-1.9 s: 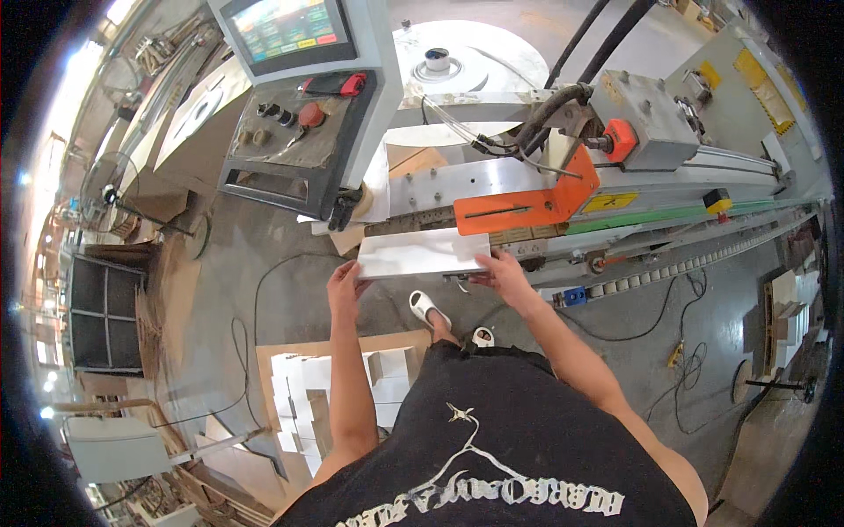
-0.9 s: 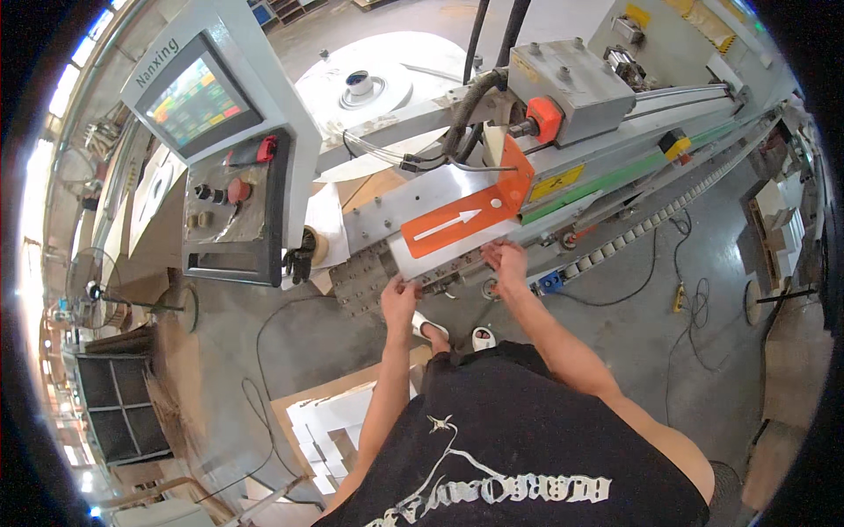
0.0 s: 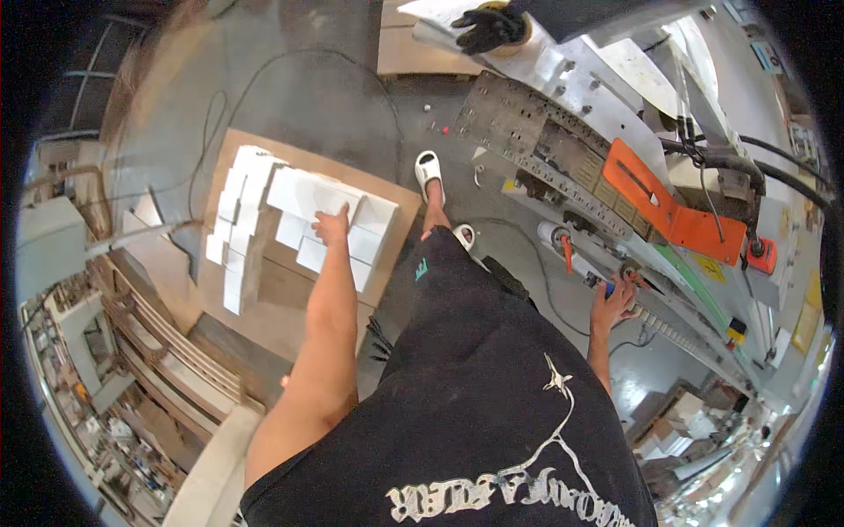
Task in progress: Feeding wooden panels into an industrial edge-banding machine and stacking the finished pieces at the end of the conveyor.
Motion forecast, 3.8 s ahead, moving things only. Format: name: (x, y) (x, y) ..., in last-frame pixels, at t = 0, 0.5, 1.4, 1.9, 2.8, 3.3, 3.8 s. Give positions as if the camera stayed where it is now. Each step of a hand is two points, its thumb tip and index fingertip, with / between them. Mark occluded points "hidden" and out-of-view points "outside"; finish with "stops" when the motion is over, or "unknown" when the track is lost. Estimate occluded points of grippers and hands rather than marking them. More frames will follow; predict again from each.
white rectangular panel: (314, 198) (313, 198) (480, 168) (549, 160) (588, 181) (620, 207) hidden
left hand: (349, 206)/(318, 214) (353, 203)/(311, 225) (369, 176)/(395, 125) (456, 108)/(457, 104) (532, 171)/(534, 146) (571, 219)/(564, 208) (350, 206)/(316, 216)
right hand: (602, 283)/(617, 276) (603, 287)/(613, 280) (528, 240)/(507, 218) (592, 210)/(581, 198) (609, 224)/(608, 216) (625, 269)/(631, 262) (607, 282)/(621, 274)

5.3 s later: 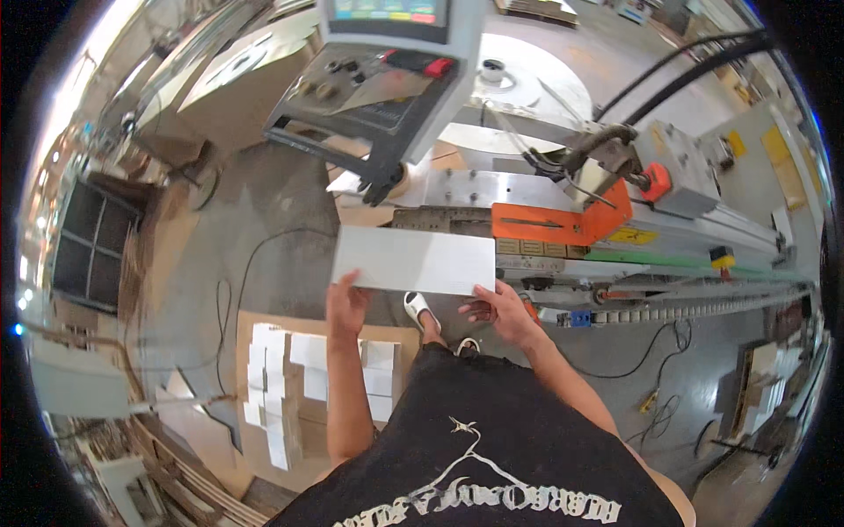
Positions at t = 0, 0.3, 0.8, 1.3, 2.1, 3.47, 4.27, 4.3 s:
white rectangular panel: (415, 261) (454, 240) (450, 243) (446, 234) (566, 255) hidden hidden hidden
white rectangular panel: (320, 352) (320, 352) (320, 352) hidden hidden (315, 340) (341, 273) (349, 272)
left hand: (353, 274)/(356, 265) (400, 251)/(396, 247) (384, 258)/(380, 251) (395, 253)/(386, 237) (517, 266)/(506, 243) (355, 344)/(326, 371) (363, 283)/(362, 288) (366, 280)/(368, 285)
right hand: (481, 287)/(471, 286) (508, 262)/(498, 262) (479, 266)/(472, 260) (461, 262)/(458, 261) (588, 277)/(587, 272) (580, 314)/(582, 314) (402, 319)/(399, 299) (410, 314)/(407, 296)

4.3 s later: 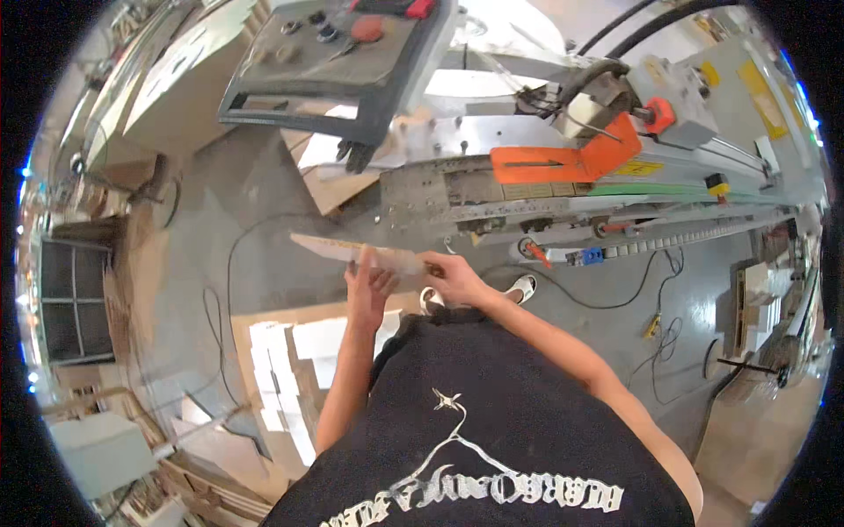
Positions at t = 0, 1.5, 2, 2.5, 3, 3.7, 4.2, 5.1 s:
white rectangular panel: (359, 254) (533, 184) hidden hidden hidden hidden hidden hidden
white rectangular panel: (323, 337) (323, 337) (323, 337) (326, 336) (332, 335) (321, 281) (433, 220) (484, 186)
left hand: (365, 254)/(365, 258) (471, 210)/(463, 200) (427, 225)/(425, 220) (338, 334)/(326, 355) (358, 315)/(339, 352) (333, 287)/(328, 281) (366, 234)/(353, 236) (423, 211)/(411, 201)
right hand: (420, 281)/(413, 263) (551, 206)/(553, 198) (579, 262)/(586, 245) (586, 257)/(591, 240) (597, 253)/(598, 242) (392, 306)/(380, 279) (496, 240)/(492, 248) (513, 205)/(509, 195)

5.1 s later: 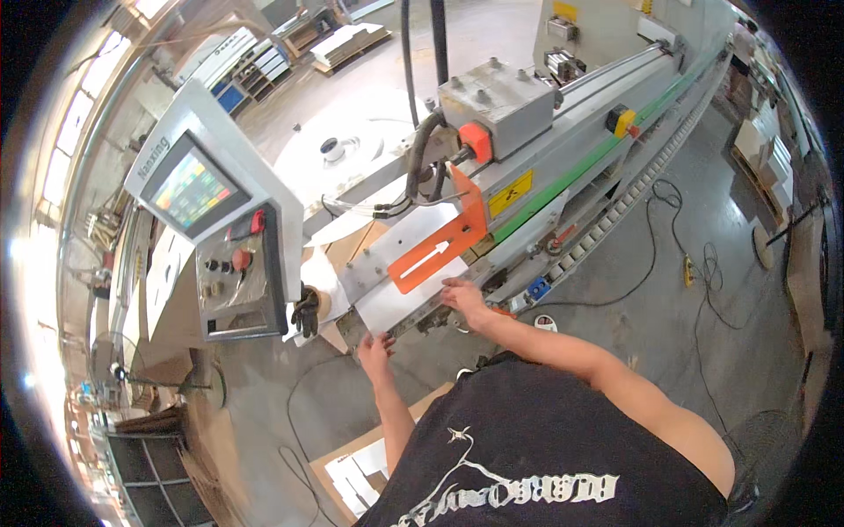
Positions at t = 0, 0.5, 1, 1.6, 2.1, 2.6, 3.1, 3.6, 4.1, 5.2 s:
white rectangular panel: (411, 292) (465, 264) hidden hidden hidden hidden hidden hidden hidden hidden
white rectangular panel: (381, 451) (381, 451) (381, 451) (381, 451) (384, 453) (366, 459) (362, 376) (390, 317) (392, 306) hidden
left hand: (382, 335)/(374, 330) (443, 306)/(430, 293) (427, 363)/(434, 362) (408, 446)/(416, 465) (401, 425)/(401, 459) (381, 437)/(384, 459) (393, 425)/(347, 396) (374, 363)/(358, 333) (363, 349)/(352, 341) (460, 395)/(458, 396)
right hand: (445, 292)/(441, 284) (494, 267)/(492, 263) (498, 294)/(500, 307) (418, 392)/(416, 380) (437, 395)/(424, 379) (428, 404)/(415, 392) (408, 394)/(406, 386) (416, 337)/(413, 335) (422, 307)/(413, 310) (481, 356)/(479, 361)

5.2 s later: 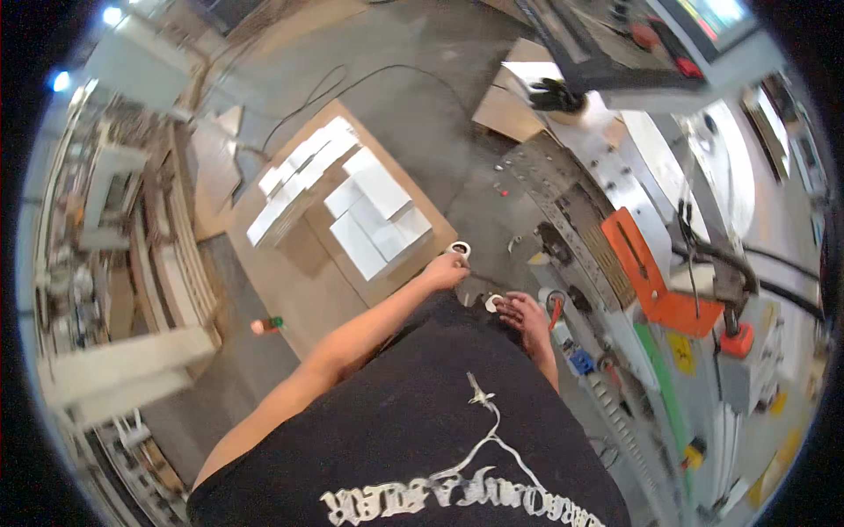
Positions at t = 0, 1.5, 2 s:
left hand: (468, 274)/(464, 269) (364, 250)/(361, 259) (358, 243)/(356, 247)
right hand: (517, 301)/(510, 296) (419, 266)/(410, 268) (399, 254)/(390, 256)

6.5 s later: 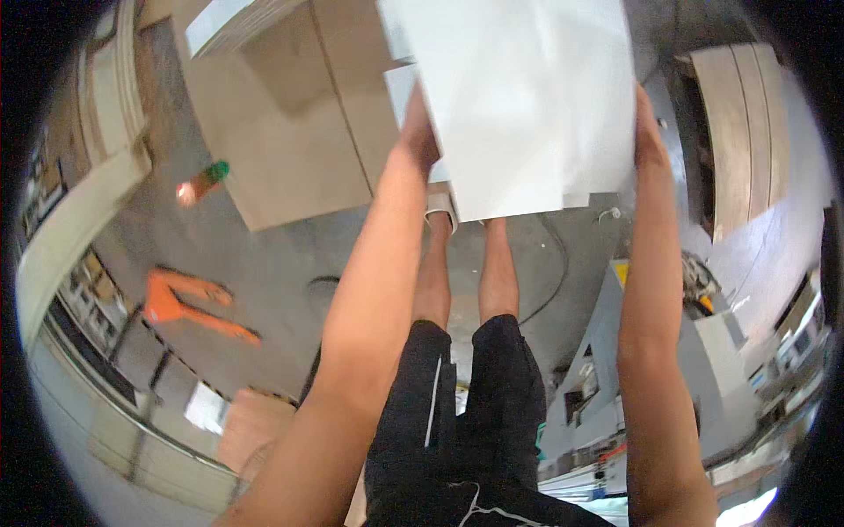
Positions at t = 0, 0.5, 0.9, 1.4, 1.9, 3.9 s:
stack of white panels: (508, 92) (514, 115) (514, 115) (514, 115) (514, 115) hidden
small stack of white panels: (402, 99) (402, 99) (402, 99) (401, 143) (425, 176) hidden
right hand: (615, 66)/(593, 63) (591, 195)/(590, 190) (435, 204)/(444, 197) (457, 202)/(469, 187) (475, 233)/(491, 220) (565, 462)/(577, 435)

